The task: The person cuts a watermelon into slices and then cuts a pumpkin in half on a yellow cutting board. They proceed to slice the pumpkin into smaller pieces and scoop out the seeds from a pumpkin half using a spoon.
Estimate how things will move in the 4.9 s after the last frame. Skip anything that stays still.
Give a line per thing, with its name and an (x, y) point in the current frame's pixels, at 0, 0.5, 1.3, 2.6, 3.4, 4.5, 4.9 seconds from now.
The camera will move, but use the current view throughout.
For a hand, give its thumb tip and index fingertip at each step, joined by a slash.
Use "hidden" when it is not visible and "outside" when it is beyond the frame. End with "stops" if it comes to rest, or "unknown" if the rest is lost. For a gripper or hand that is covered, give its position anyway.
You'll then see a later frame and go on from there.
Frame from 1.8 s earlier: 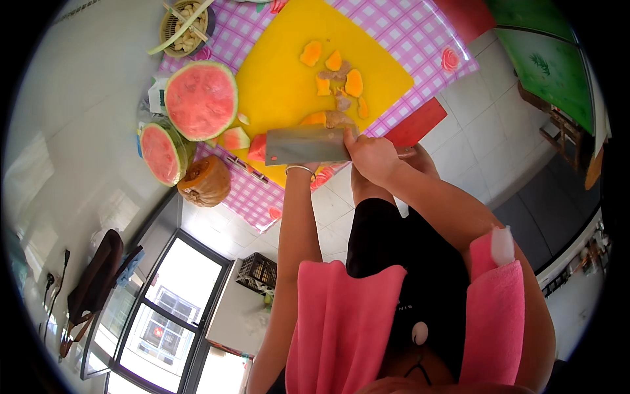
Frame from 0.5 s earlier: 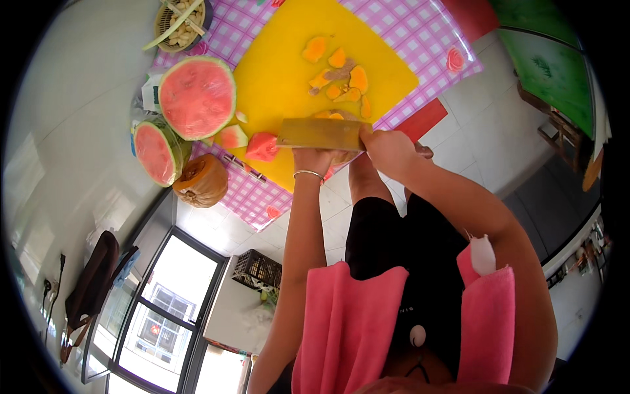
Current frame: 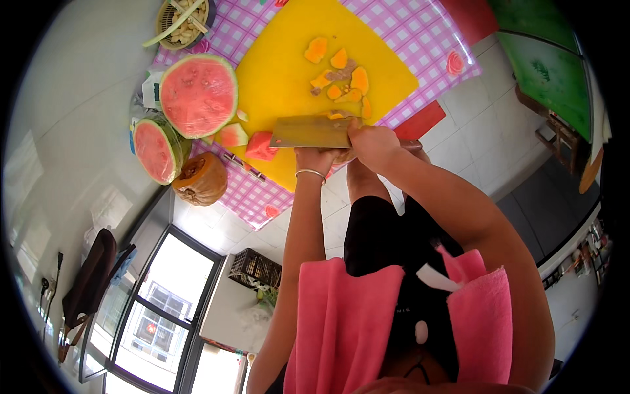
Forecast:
steel cleaver: (311, 132) (318, 88) (351, 104) (337, 113) (338, 108) (322, 88) (314, 84)
pumpkin piece with exposed orange flesh: (331, 128) (333, 134) (327, 138) (316, 138) (312, 102) (318, 102) (311, 108)
left hand: (343, 149)/(321, 130) (344, 143)/(295, 133) (309, 134)/(312, 127) (308, 148)/(301, 134) (305, 121)/(284, 113) (336, 119)/(299, 108) (323, 118)/(282, 103)
right hand: (360, 145)/(357, 126) (362, 117)/(355, 111) (377, 150)/(373, 139) (375, 153)/(371, 143) (375, 141)/(374, 134) (359, 111)/(360, 106) (350, 108)/(349, 102)

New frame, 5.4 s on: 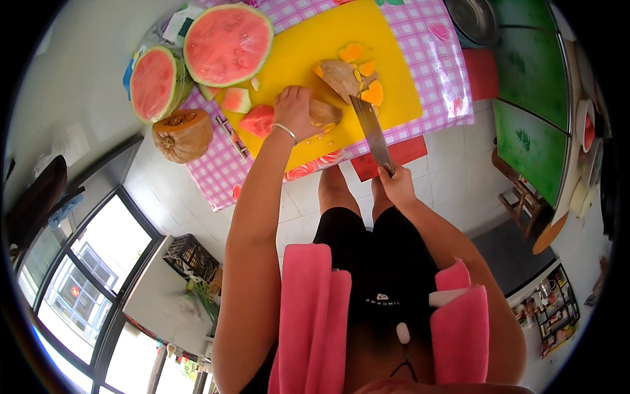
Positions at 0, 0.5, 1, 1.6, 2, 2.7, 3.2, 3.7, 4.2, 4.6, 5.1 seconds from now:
steel cleaver: (370, 129) (359, 134) (320, 141) (349, 113) (327, 120) (302, 118) (298, 110) (308, 122) (306, 98) (313, 120) (309, 122)
pumpkin piece with exposed orange flesh: (321, 112) (311, 130) (320, 122) (304, 116) (298, 110) (304, 105) (310, 99) (323, 115) (312, 127) (320, 111) (320, 110)
left hand: (319, 129)/(309, 94) (303, 150)/(297, 128) (322, 141)/(316, 130) (287, 112)/(286, 105) (285, 100)/(281, 92) (291, 107)/(289, 103) (294, 103)/(286, 99) (312, 128)/(301, 114) (320, 129)/(301, 114) (315, 120)/(311, 112) (316, 119)/(312, 115)
right hand: (379, 167)/(380, 167) (373, 175)/(374, 172) (361, 176)/(362, 161) (366, 155)/(364, 147) (356, 160)/(354, 154) (342, 159)/(346, 139) (334, 147)/(342, 127) (342, 159)/(351, 140) (343, 131)/(343, 126) (357, 153)/(357, 143) (349, 157)/(351, 144)

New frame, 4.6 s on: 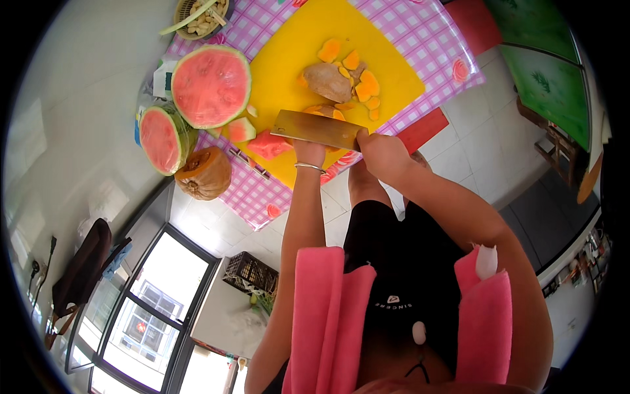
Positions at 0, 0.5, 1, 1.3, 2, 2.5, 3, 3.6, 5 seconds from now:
steel cleaver: (317, 129) (314, 131) (304, 121) (305, 116) (302, 129) (304, 117) (294, 108) (313, 117) (312, 126)
pumpkin piece with exposed orange flesh: (324, 115) (324, 115) (329, 144) (323, 136) (323, 114) (324, 138) (316, 132) (318, 136) (319, 149)
left hand: (321, 126)/(316, 119) (321, 125)/(318, 121) (329, 132)/(315, 120) (330, 129)/(309, 115) (326, 131)/(321, 127) (332, 130)/(307, 115) (332, 130)/(307, 116) (326, 134)/(300, 122) (322, 139)/(311, 133)
right hand: (369, 149)/(367, 139) (363, 155)/(362, 141) (351, 142)/(351, 123) (354, 139)/(355, 124) (349, 146)/(351, 126) (352, 138)/(352, 131) (341, 128)/(340, 123) (357, 146)/(354, 142) (349, 158)/(354, 143)

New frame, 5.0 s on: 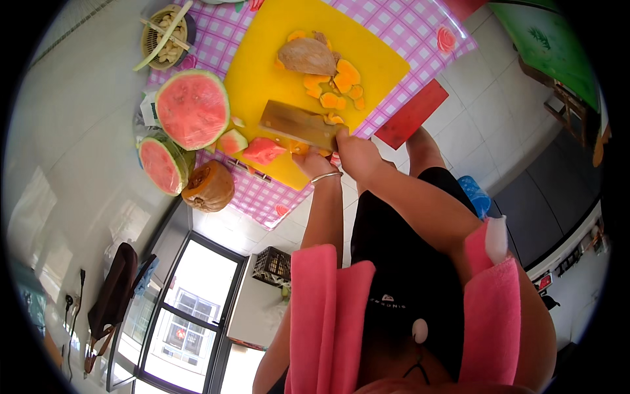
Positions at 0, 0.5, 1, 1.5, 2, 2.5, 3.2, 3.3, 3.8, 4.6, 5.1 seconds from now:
steel cleaver: (301, 125) (311, 119) (309, 107) (303, 129) (296, 108) (311, 117) (316, 109) (308, 106) (302, 112) (391, 54) (359, 49)
pumpkin piece with exposed orange flesh: (312, 147) (313, 138) (310, 130) (310, 141) (308, 135) (311, 133) (311, 131) (312, 130) (310, 140) (316, 131) (330, 144)
left hand: (312, 136)/(302, 132) (315, 133)/(301, 128) (306, 131)/(301, 129) (307, 132)/(307, 128) (305, 129)/(304, 126) (302, 130)/(303, 127) (304, 131)/(299, 127) (304, 130)/(300, 126) (321, 158)/(277, 144) (320, 145)/(288, 106) (335, 154)/(334, 124)
right hand: (343, 152)/(347, 135) (360, 142)/(357, 137) (355, 137)/(351, 130) (352, 157)/(352, 146) (340, 133)/(341, 126) (353, 152)/(351, 145) (358, 137)/(353, 131) (352, 134)/(348, 128) (362, 134)/(352, 109) (421, 109)/(420, 81) (383, 111)/(375, 85)

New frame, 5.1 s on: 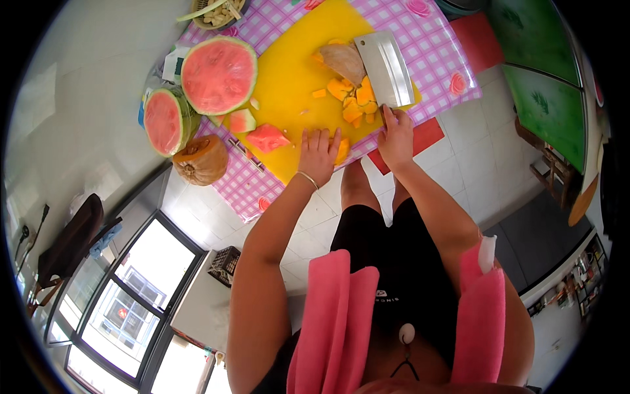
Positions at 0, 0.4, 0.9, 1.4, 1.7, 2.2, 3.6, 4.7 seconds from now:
steel cleaver: (385, 71) (387, 72) (387, 72) (387, 72) (380, 73) (383, 71) (238, 177) (324, 93)
pumpkin piece with exposed orange flesh: (333, 149) (334, 147) (248, 179) (283, 194) (322, 157) (316, 133) stops
red watermelon chunk: (267, 138) (267, 138) (267, 138) (267, 138) (267, 138) (271, 135) (283, 127) (270, 136)
small red watermelon slice: hidden hidden hidden hidden hidden hidden (277, 145) (251, 222)
left hand: (333, 161)/(341, 132) (333, 156)/(344, 131) (240, 191)/(256, 154) (286, 189)/(294, 168) (328, 150)/(324, 139) (275, 140)/(262, 132) (280, 150)/(265, 141) (250, 222)/(237, 225)
right hand: (388, 131)/(388, 106) (376, 147)/(371, 136) (393, 154)/(387, 152) (334, 142)/(333, 137) (384, 114)/(389, 96) (397, 121)/(412, 93) (320, 168)/(325, 163) (387, 119)/(392, 98)

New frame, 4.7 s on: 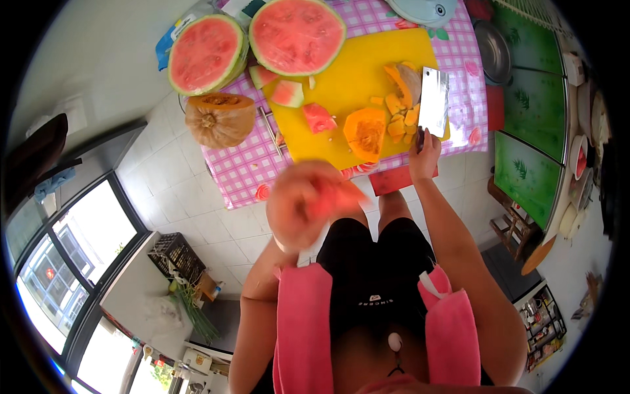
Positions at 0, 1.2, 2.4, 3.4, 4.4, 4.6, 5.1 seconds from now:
pumpkin piece with exposed orange flesh: (365, 134) (443, 244) (267, 319) (279, 392) (291, 388) (290, 387) (285, 381)
left hand: (329, 198)/(315, 197) outside outside (291, 385)/(278, 377) (300, 386)/(301, 378) (299, 384)/(300, 377) (293, 377)/(295, 369)
right hand: (414, 145)/(425, 129) (430, 243)/(429, 236) (259, 310)/(260, 305) (248, 379)/(250, 377) outside outside outside

